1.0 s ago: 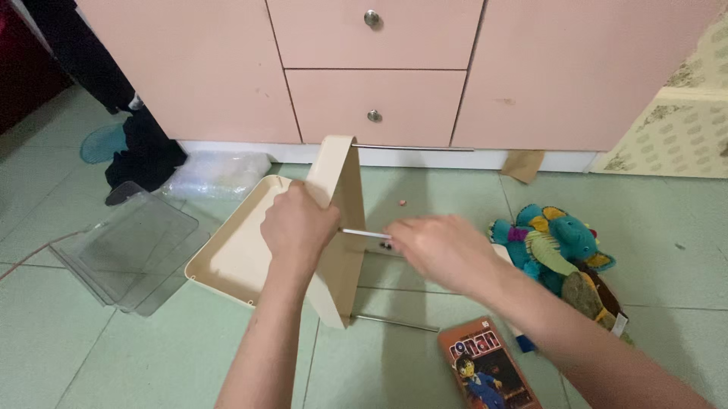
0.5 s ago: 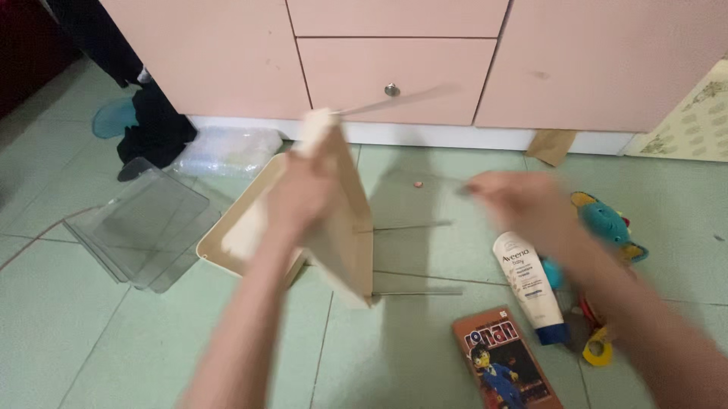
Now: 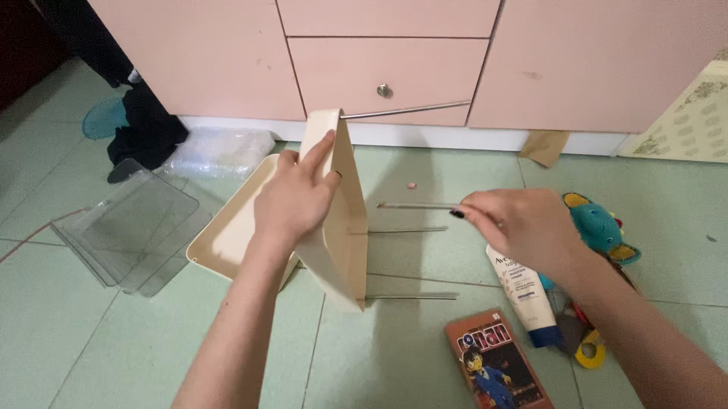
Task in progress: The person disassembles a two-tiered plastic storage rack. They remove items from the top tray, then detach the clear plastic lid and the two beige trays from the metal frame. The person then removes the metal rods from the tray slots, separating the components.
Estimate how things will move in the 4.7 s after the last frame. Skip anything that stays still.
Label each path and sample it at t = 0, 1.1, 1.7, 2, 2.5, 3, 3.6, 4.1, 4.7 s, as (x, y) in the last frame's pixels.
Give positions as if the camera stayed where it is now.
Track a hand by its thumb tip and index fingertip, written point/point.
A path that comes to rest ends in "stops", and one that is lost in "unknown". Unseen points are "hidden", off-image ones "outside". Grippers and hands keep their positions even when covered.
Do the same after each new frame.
beige plastic tray: (339, 214) (332, 211) (340, 214) (360, 233) (373, 240) (366, 227) (338, 212) (325, 205) (353, 209)
thin metal rod: (444, 207) (418, 230) (399, 311) (398, 331) (384, 330) (391, 326) stops
thin metal rod: (412, 297) (412, 292) (458, 220) (477, 214) (492, 217) (478, 246) (434, 292) (430, 289) (434, 308)
left hand: (334, 176)/(328, 132) (322, 181)/(310, 138) (291, 213)/(272, 182) (299, 241)/(279, 217) (305, 248)/(297, 242) (296, 226)/(289, 216) (325, 188)/(291, 163) (341, 255)/(270, 225) (367, 188)/(311, 130)
right hand: (465, 216)/(466, 211) (439, 232)/(438, 223) (420, 317)/(411, 310) (410, 330)/(406, 326) (395, 329)/(392, 326) (480, 238)/(468, 219) (417, 296)/(415, 293) (412, 291)/(413, 288) (417, 314)/(421, 310)

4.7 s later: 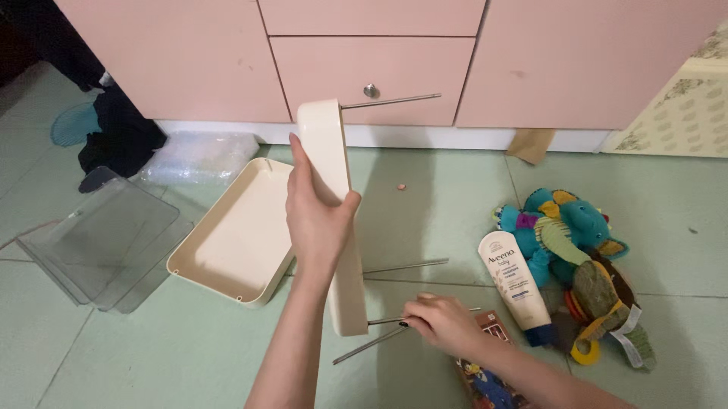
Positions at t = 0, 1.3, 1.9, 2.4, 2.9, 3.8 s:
beige plastic tray: (337, 218) (349, 199) stops
thin metal rod: (425, 316) (419, 282) (412, 261) (410, 264) (413, 259) (419, 258)
left hand: (352, 196)/(289, 136) (360, 219)/(325, 173) (352, 220)/(333, 174) (350, 226)/(335, 176) (352, 226)/(333, 176) (359, 223)/(339, 177)
right hand: (408, 323)/(412, 318) (402, 283)/(403, 280) (392, 263)/(392, 262) (398, 265)/(389, 267) (403, 262)/(396, 259) (410, 262)/(405, 256)

